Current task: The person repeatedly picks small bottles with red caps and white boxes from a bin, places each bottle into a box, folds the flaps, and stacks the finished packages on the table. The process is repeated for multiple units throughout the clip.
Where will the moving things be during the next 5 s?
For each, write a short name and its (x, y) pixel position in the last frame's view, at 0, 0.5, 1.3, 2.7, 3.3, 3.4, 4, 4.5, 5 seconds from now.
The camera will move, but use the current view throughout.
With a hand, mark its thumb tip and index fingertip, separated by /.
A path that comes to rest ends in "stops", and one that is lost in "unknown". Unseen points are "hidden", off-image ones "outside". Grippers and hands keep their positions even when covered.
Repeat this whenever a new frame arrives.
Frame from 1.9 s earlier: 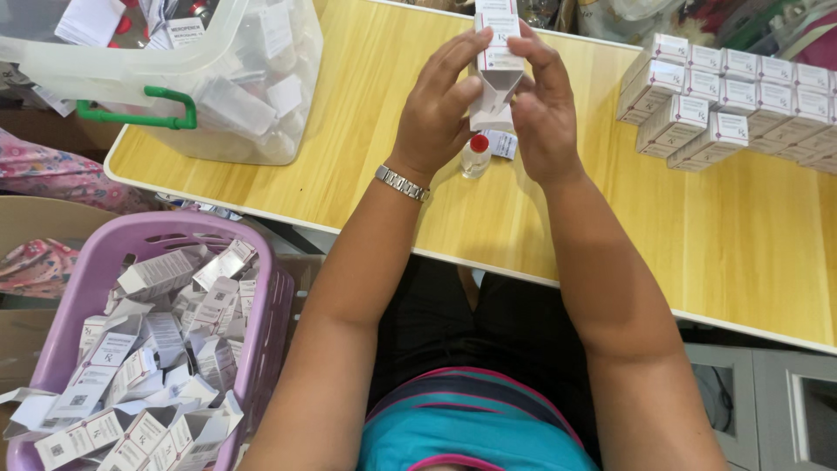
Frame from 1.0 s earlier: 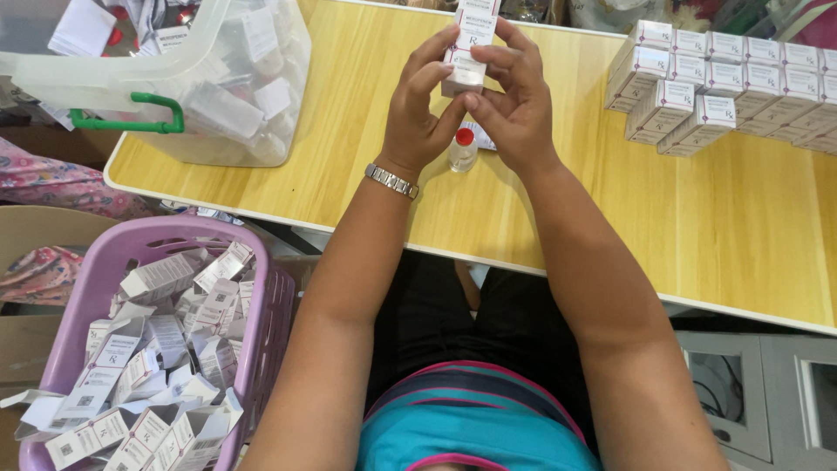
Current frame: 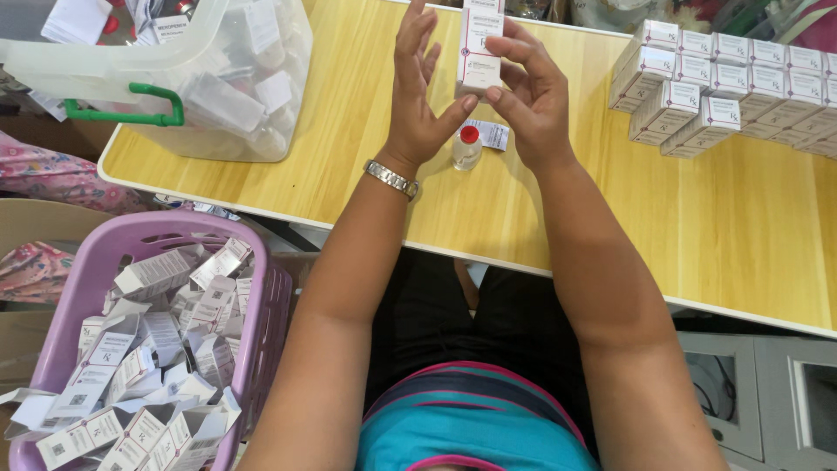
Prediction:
white medicine box: (480, 46) (453, 65) (434, 56) (428, 65) (440, 83) (443, 91) (443, 91) (443, 91) (517, 83)
small glass bottle with red cap: (467, 147) (467, 147) (467, 147) (467, 147) (467, 147) (467, 147) (470, 140) (491, 139) (517, 140)
folded paper leaflet: (490, 135) (490, 135) (490, 135) (490, 135) (492, 115) (496, 106) (492, 124) (506, 145) (502, 143)
left hand: (474, 98)/(431, 24) (431, 64)/(418, 16) (407, 52)/(403, 24) (435, 77)/(412, 53) (472, 101)/(425, 44) (459, 83)/(408, 30) (480, 162)/(461, 127) (487, 163)/(472, 122) (511, 103)/(526, 68)
right hand: (490, 92)/(491, 46) (480, 114)/(487, 45) (473, 96)/(484, 68) (484, 98)/(475, 81) (496, 110)/(499, 88) (510, 99)/(510, 82) (496, 111)/(487, 109) (489, 158)/(492, 128) (511, 165)/(502, 130)

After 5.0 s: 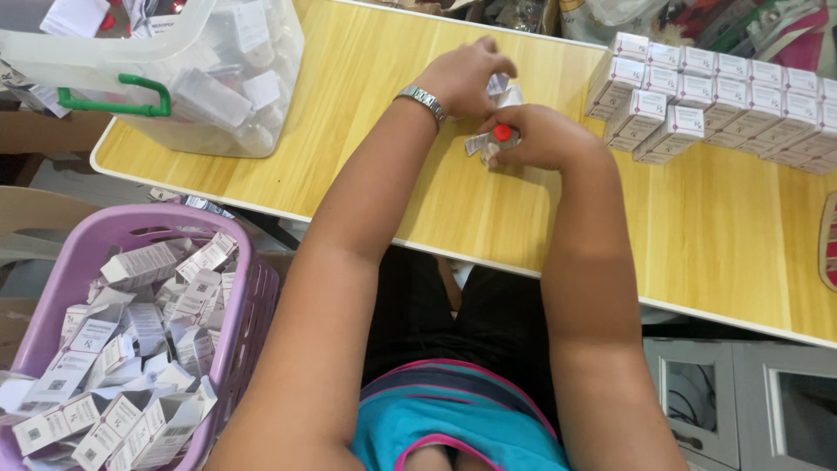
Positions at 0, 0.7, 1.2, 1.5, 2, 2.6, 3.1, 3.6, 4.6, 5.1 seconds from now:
white medicine box: (498, 88) (479, 94) (484, 103) (492, 115) (494, 107) (492, 107) (482, 105) stops
small glass bottle with red cap: (497, 143) (525, 71) (503, 71) (515, 90) (513, 72) (506, 73) (499, 70) (497, 68) (492, 81) (483, 95)
folded paper leaflet: (479, 144) (501, 58) (484, 58) (494, 96) (495, 83) hidden hidden hidden hidden hidden
left hand: (494, 107)/(508, 73) (481, 128)/(468, 53) (498, 141)/(471, 66) (492, 137)/(483, 79) (493, 136)/(482, 83) (492, 135)/(485, 88) (487, 129)/(477, 84) (486, 130)/(477, 83) (489, 129)/(465, 72) (480, 118)/(459, 69)
right hand: (491, 166)/(484, 133) (500, 99)/(511, 59) (483, 89)/(503, 55) (502, 107)/(513, 75) (506, 93)/(523, 37) (496, 95)/(502, 41) (482, 94)/(503, 40) (481, 93)/(506, 38) (474, 100)/(497, 63) (478, 118)/(483, 82)

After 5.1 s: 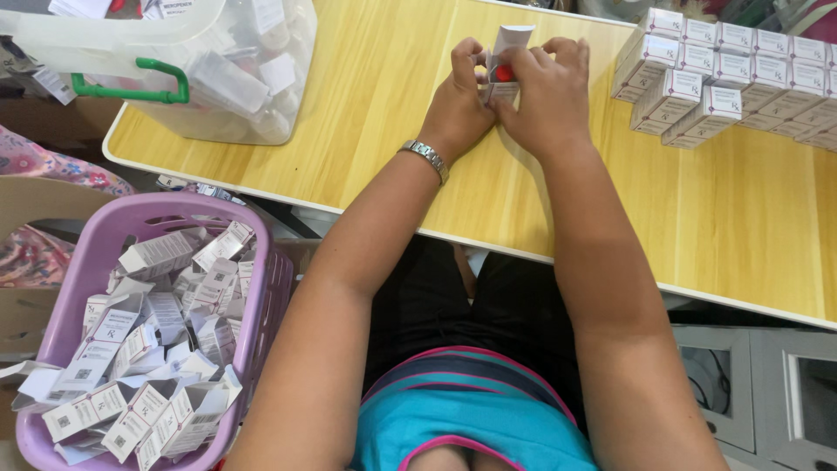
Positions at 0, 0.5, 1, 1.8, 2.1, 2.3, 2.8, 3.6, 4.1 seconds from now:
white medicine box: (502, 84) (504, 84) (497, 87) (497, 82) (511, 86) (567, 118) (630, 103) (627, 91) (627, 91)
left hand: (499, 100)/(479, 48) (505, 111)/(499, 55) (510, 102)/(492, 41) (508, 90)/(490, 33) (516, 101)/(500, 34) (506, 118)/(499, 42) (506, 122)/(505, 53) outside outside
right hand: (498, 100)/(505, 62) (548, 54)/(545, 38) (517, 80)/(501, 56) (496, 83)/(490, 60) (515, 86)/(509, 64) (569, 114)/(561, 91) (625, 111)/(626, 76) (467, 121)/(460, 92) (458, 123)/(448, 99)

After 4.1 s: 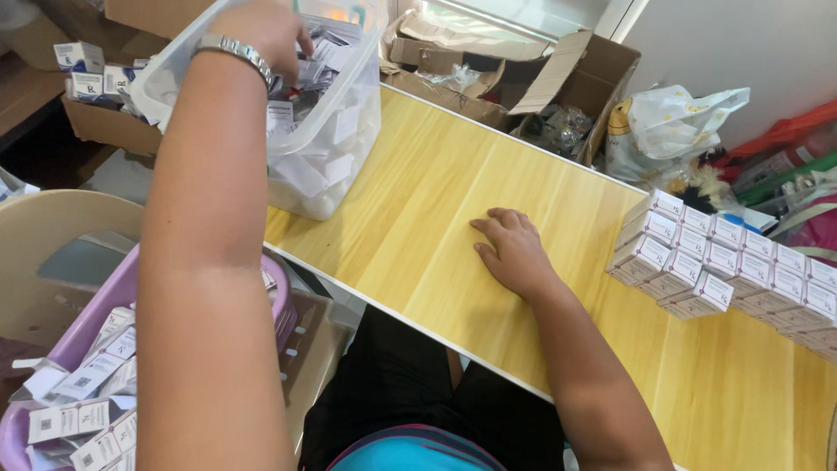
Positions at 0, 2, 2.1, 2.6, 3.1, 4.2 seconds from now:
left hand: (288, 79)/(305, 48) (322, 83)/(316, 65) (312, 105)/(320, 77) unknown
right hand: (479, 246)/(475, 222) (505, 232)/(530, 199) (505, 231)/(527, 200) (512, 223)/(522, 202) (509, 230)/(516, 214) (452, 250)/(458, 213)

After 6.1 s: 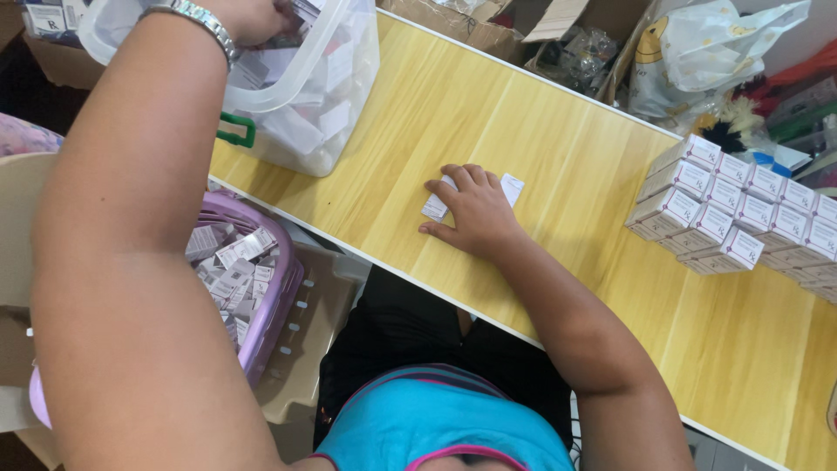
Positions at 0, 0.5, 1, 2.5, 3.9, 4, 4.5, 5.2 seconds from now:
folded paper leaflet: (510, 190) (510, 190) (510, 190) (539, 166) (519, 167) (517, 167) (512, 167) (457, 192)
folded paper leaflet: (438, 201) (438, 201) (438, 201) hidden (463, 191) (452, 195) (345, 173) (343, 173)
small glass bottle with red cap: hidden hidden (431, 41) (521, 166) (536, 157) (535, 158) (534, 156) (488, 177)
left hand: (302, 30)/(295, 22) (285, 62)/(279, 52) (406, 35)/(394, 31) (516, 181)/(517, 156) (473, 229)/(472, 199) (459, 252)/(451, 201) (386, 240)/(350, 175) (172, 262)/(159, 239)
right hand: (423, 230)/(431, 187) (421, 224)/(428, 185) (511, 167)/(516, 150) (520, 200)/(524, 156) (516, 164)/(541, 150) (515, 164)/(541, 149) (516, 161)/(543, 147) (480, 186)/(494, 157)

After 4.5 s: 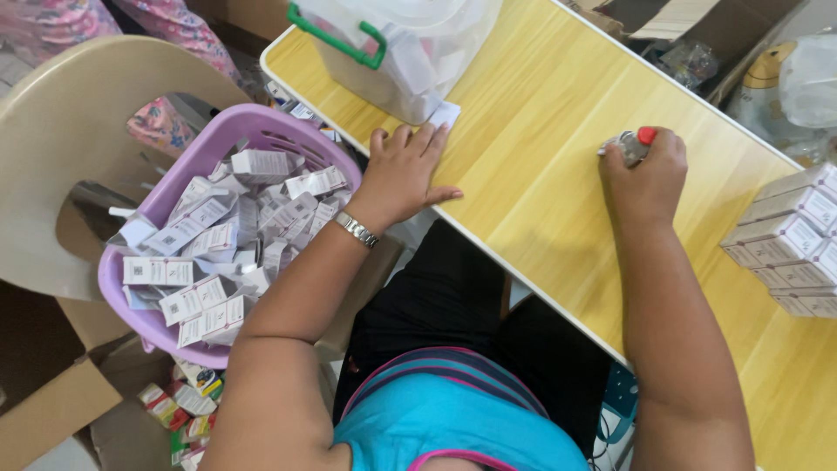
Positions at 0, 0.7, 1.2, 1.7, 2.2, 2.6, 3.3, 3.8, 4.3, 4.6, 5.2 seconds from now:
folded paper leaflet: (611, 148) (545, 163) (548, 170) (559, 180) (563, 180) (562, 175) (577, 188) (574, 205) stops
small glass bottle with red cap: (634, 145) (580, 155) (575, 163) (581, 174) (587, 171) (590, 176) (598, 180) (665, 162) (582, 178) stops
white medicine box: (260, 164) (260, 164) (260, 164) (289, 143) (342, 147) (340, 143) (552, 152) (542, 151) (553, 112) (635, 101) (762, 144)
left hand: (463, 194)/(445, 123) (268, 163)/(261, 140) (273, 142)/(277, 128) (267, 132)/(274, 126) (322, 162)/(332, 120) (323, 169)/(335, 127) (555, 146)/(555, 144) (543, 144)/(549, 143) (546, 105)/(561, 106) (615, 97)/(622, 65) (745, 143)/(721, 65)
right hand: (610, 149)/(643, 141) (567, 165)/(591, 139) (558, 169)/(587, 141) (552, 179)/(588, 159) (555, 177)/(591, 159) (556, 180)/(594, 156) (571, 184)/(592, 168) (631, 153)/(653, 149) (557, 193)/(601, 138) (667, 183)/(658, 134) (770, 184)/(811, 165)

